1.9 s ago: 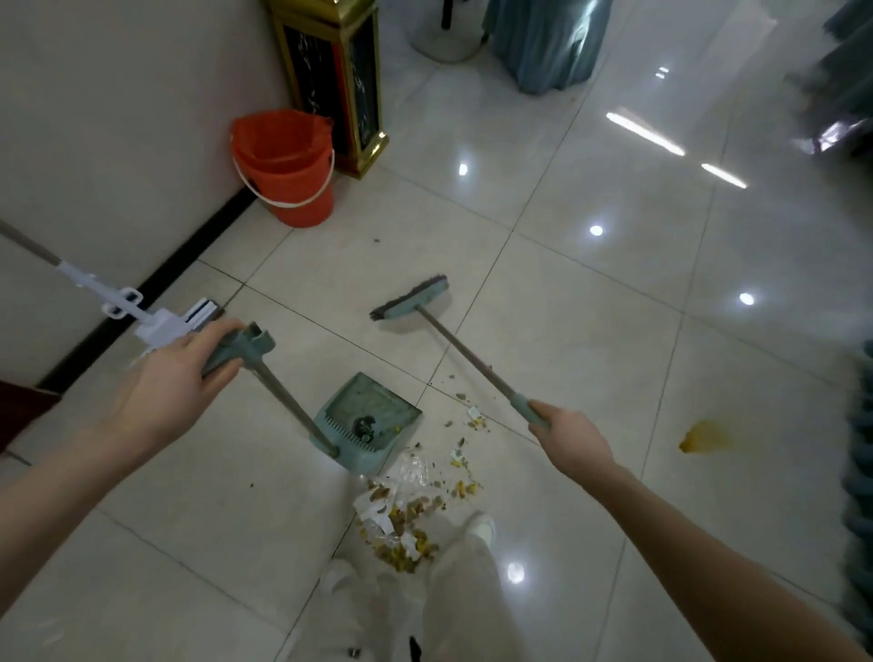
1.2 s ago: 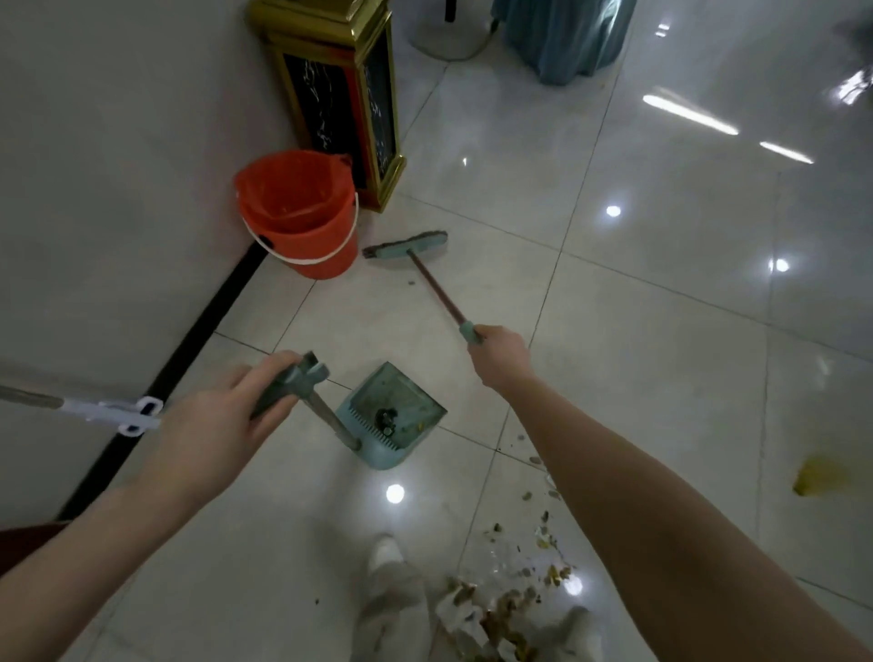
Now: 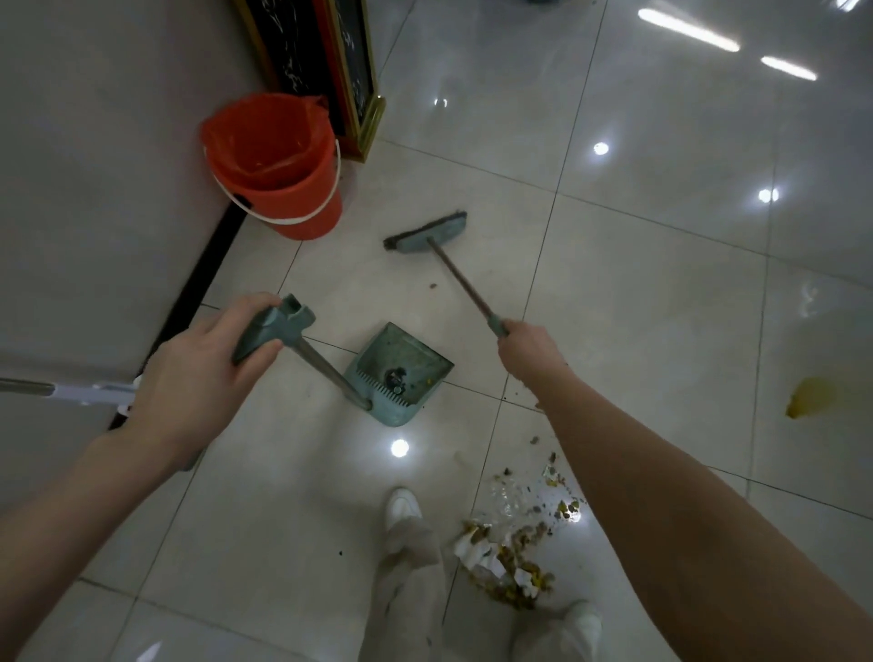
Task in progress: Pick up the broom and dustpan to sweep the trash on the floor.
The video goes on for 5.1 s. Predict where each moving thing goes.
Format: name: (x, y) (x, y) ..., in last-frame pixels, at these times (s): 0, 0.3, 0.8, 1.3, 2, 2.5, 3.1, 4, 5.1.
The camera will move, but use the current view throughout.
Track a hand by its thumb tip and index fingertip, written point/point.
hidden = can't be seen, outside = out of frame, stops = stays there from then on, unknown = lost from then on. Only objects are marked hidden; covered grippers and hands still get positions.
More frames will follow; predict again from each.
teal broom with metal handle: (447, 262) (492, 335) (532, 325) (553, 372) (685, 598) (533, 518) outside (654, 515) (650, 580)
teal long-handled dustpan: (382, 377) (380, 385) (393, 397) (436, 466) outside outside outside outside outside
left hand: (277, 346)/(273, 303) (282, 362)/(282, 320) (301, 369)/(305, 324) (318, 434)/(321, 386) outside outside outside outside outside
right hand: (513, 340)/(495, 325) (578, 468)/(564, 442) (620, 471)/(610, 449) (604, 485)/(589, 459) outside (626, 593)/(607, 566) outside (736, 624)/(706, 592) outside

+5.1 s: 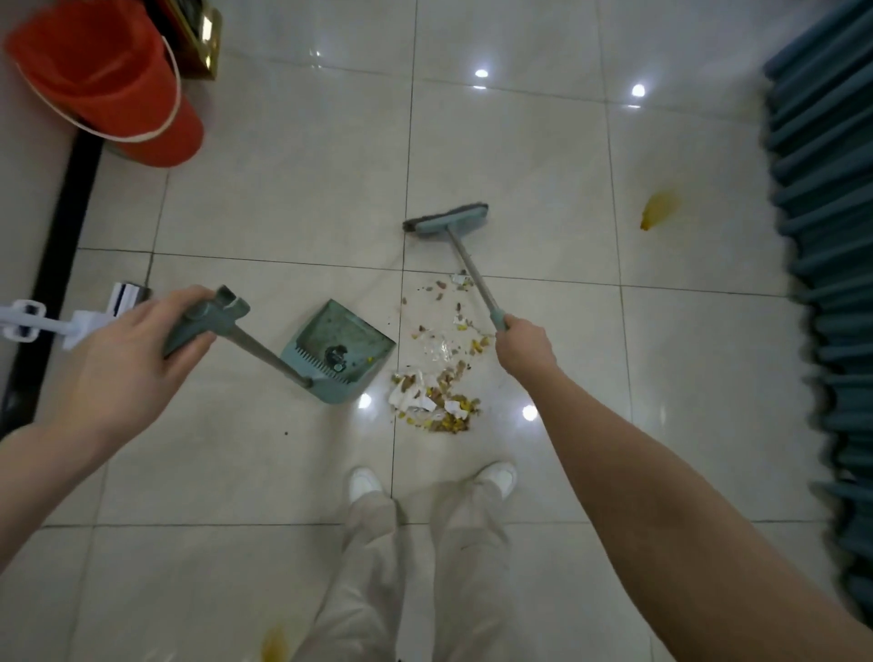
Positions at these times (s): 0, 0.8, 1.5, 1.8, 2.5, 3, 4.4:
teal broom with metal handle: (461, 251) (479, 382) (481, 373) (535, 451) (457, 586) (551, 521) (556, 545)
teal long-handled dustpan: (326, 354) (331, 414) (407, 521) (431, 606) outside outside outside
pile of paper scraps and food trash: (435, 389) (435, 389) (435, 389) (498, 485) (505, 565) (545, 511) (534, 558)
left hand: (208, 340)/(207, 299) (232, 393)/(225, 352) (287, 577)/(265, 535) (312, 650)/(296, 611) outside outside outside
right hand: (508, 332)/(498, 323) (541, 504)/(532, 493) (570, 444)/(550, 429) (665, 548)/(643, 520) (599, 621)/(576, 598) (728, 534)/(691, 507) (611, 653)/(592, 623)

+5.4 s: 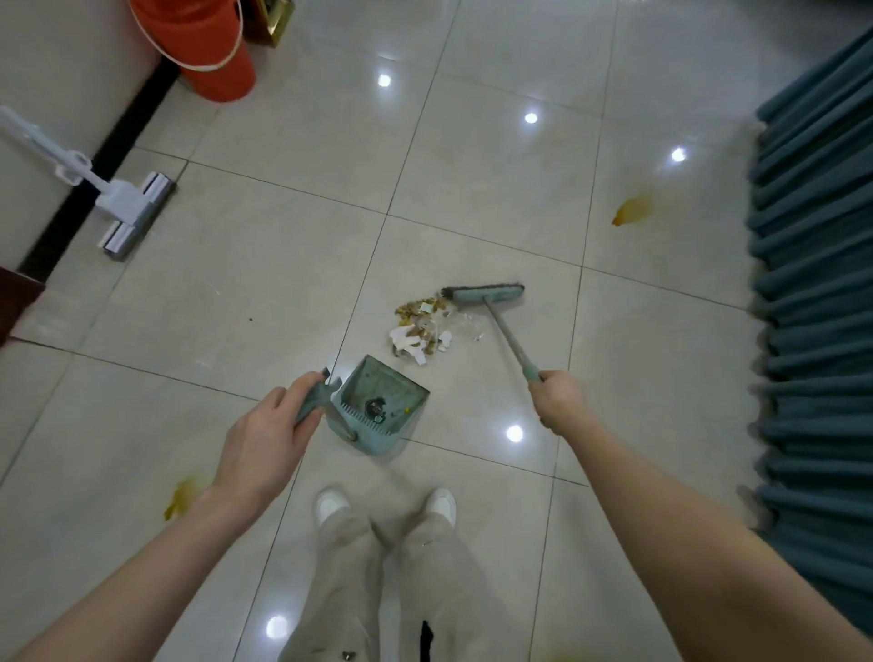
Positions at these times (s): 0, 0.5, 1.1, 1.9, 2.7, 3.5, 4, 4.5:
teal broom with metal handle: (498, 321) (463, 328) (376, 421) (410, 432) (413, 510) (402, 429) (424, 461) (438, 492)
teal long-handled dustpan: (370, 407) (388, 417) (329, 460) (344, 475) (360, 491) (325, 507) (326, 535) (354, 589)
pile of paper scraps and food trash: (421, 329) (429, 338) (362, 409) (364, 447) (375, 473) (342, 487) (344, 514) (366, 559)
left hand: (317, 411)/(316, 377) (335, 427)/(332, 393) (309, 426)/(309, 391) (311, 441)/(307, 409) (320, 439)/(315, 412) (256, 506)/(251, 471) (268, 532)/(266, 496) (297, 591)/(291, 549)
right hand: (539, 384)/(532, 388) (472, 410)/(462, 405) (404, 538)/(400, 520) (435, 538)/(429, 524) outside/(480, 623) (461, 542)/(450, 519) (505, 595)/(491, 587) (466, 613)/(459, 580)

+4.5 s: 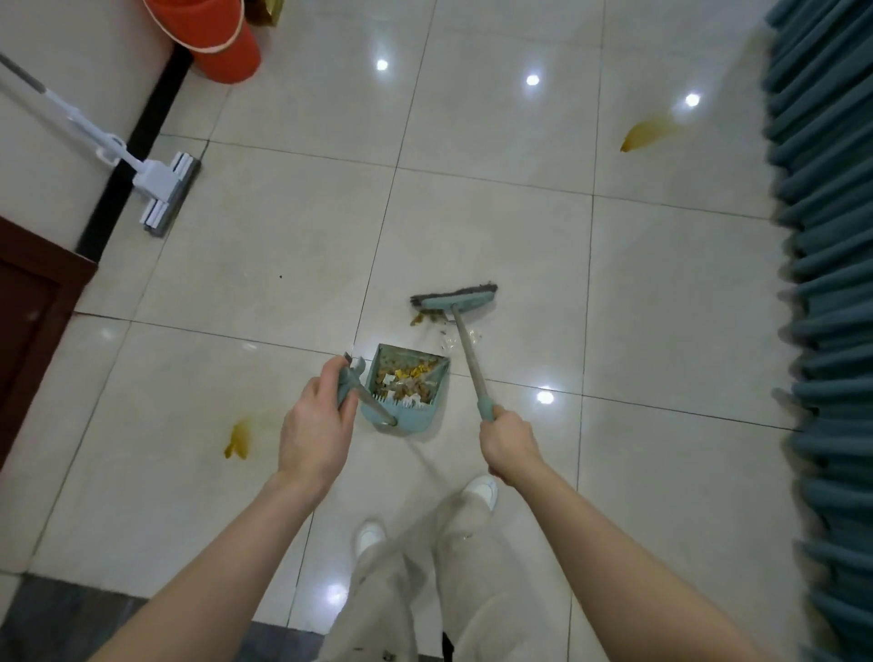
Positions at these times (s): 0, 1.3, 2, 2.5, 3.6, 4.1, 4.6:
teal broom with metal handle: (464, 333) (409, 461) (426, 353) (410, 394) (434, 358) (432, 448) (426, 419)
teal long-handled dustpan: (397, 393) (373, 468) (358, 444) (373, 440) (358, 457) (358, 464) (345, 480)
pile of paper scraps and food trash: (405, 384) (377, 458) (369, 436) (378, 432) (369, 445) (364, 454) (356, 469)
left hand: (349, 392)/(341, 362) (347, 428)/(346, 398) (318, 415)/(313, 386) (349, 421)/(341, 389) (325, 444)/(319, 412) (332, 443)/(327, 409) (314, 454)/(310, 421)
right hand: (498, 425)/(491, 410) (456, 558)/(443, 542) (480, 420)/(471, 413) (465, 493)/(449, 478) (487, 440)/(476, 426) (496, 587)/(486, 548) (513, 539)/(507, 524)

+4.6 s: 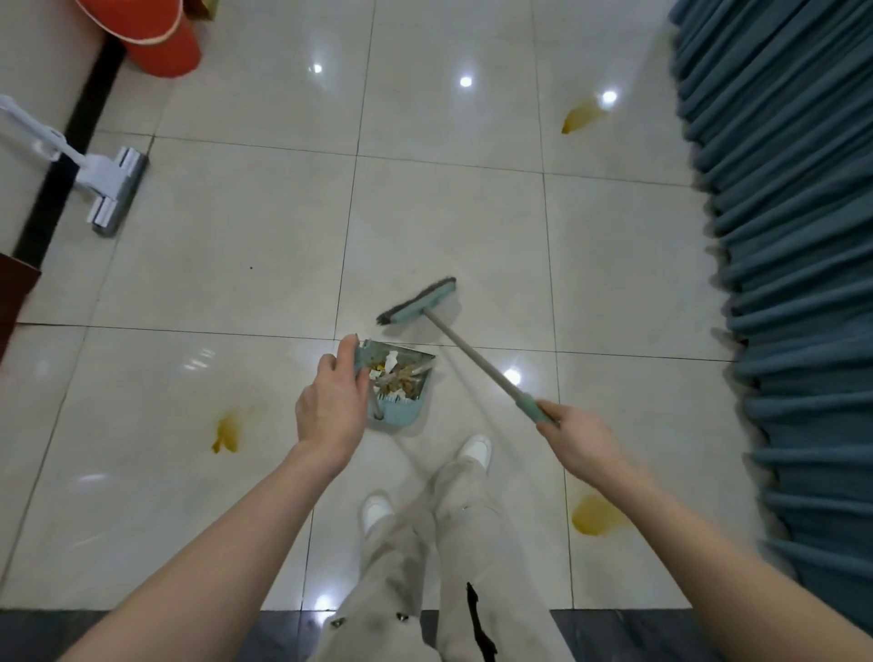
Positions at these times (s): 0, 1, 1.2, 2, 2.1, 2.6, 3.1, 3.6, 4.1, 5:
teal broom with metal handle: (452, 334) (456, 397) (447, 353) (433, 398) (436, 412) (452, 372) (442, 444) (449, 392) (444, 438) (423, 456)
teal long-handled dustpan: (390, 389) (383, 420) (379, 419) (373, 414) (372, 420) (356, 441) (355, 454) (348, 461) (349, 465) (350, 475)
pile of paper scraps and food trash: (400, 378) (391, 410) (386, 409) (377, 407) (376, 417) (363, 435) (359, 452) (355, 456) (352, 460) (353, 472)
left hand: (360, 367)/(351, 341) (354, 390)/(347, 363) (348, 391)/(340, 364) (344, 389)/(335, 362) (342, 392)/(335, 363) (327, 425)/(323, 397) (331, 430)/(326, 401) (316, 447)/(312, 418) (318, 447)/(315, 418) (318, 454)/(315, 425)
right hand: (543, 418)/(534, 414) (553, 493)/(545, 475) (533, 440)/(525, 435) (521, 506)/(505, 479) (536, 517)/(525, 490) (528, 461)/(521, 457) (554, 553)/(541, 525) (519, 486)/(512, 479) (557, 548)/(545, 521) (516, 581)/(503, 551)

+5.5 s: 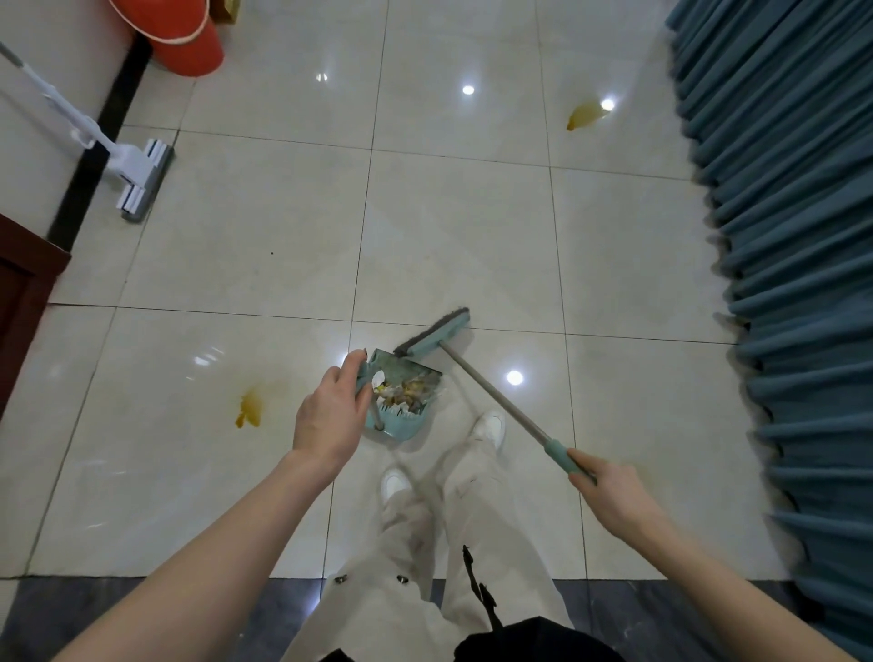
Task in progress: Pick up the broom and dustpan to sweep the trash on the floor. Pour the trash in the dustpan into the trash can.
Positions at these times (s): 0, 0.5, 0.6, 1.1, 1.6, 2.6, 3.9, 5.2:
teal broom with metal handle: (469, 370) (471, 388) (472, 391) (458, 336) (463, 376) (491, 227) outside outside
teal long-handled dustpan: (397, 399) (389, 401) (388, 401) (387, 398) (384, 398) (346, 250) outside outside
pile of paper scraps and food trash: (404, 393) (393, 397) (390, 398) (391, 397) (388, 395) (357, 243) outside outside
left hand: (366, 383)/(361, 358) (363, 389)/(358, 363) (362, 389)/(357, 363) (360, 391)/(354, 363) (360, 388)/(353, 362) (280, 233)/(262, 209) outside outside
right hand: (575, 471)/(564, 457) (574, 490)/(561, 471) (585, 482)/(571, 460) (525, 422)/(519, 422) (578, 462)/(567, 445) (580, 288)/(573, 282) outside outside

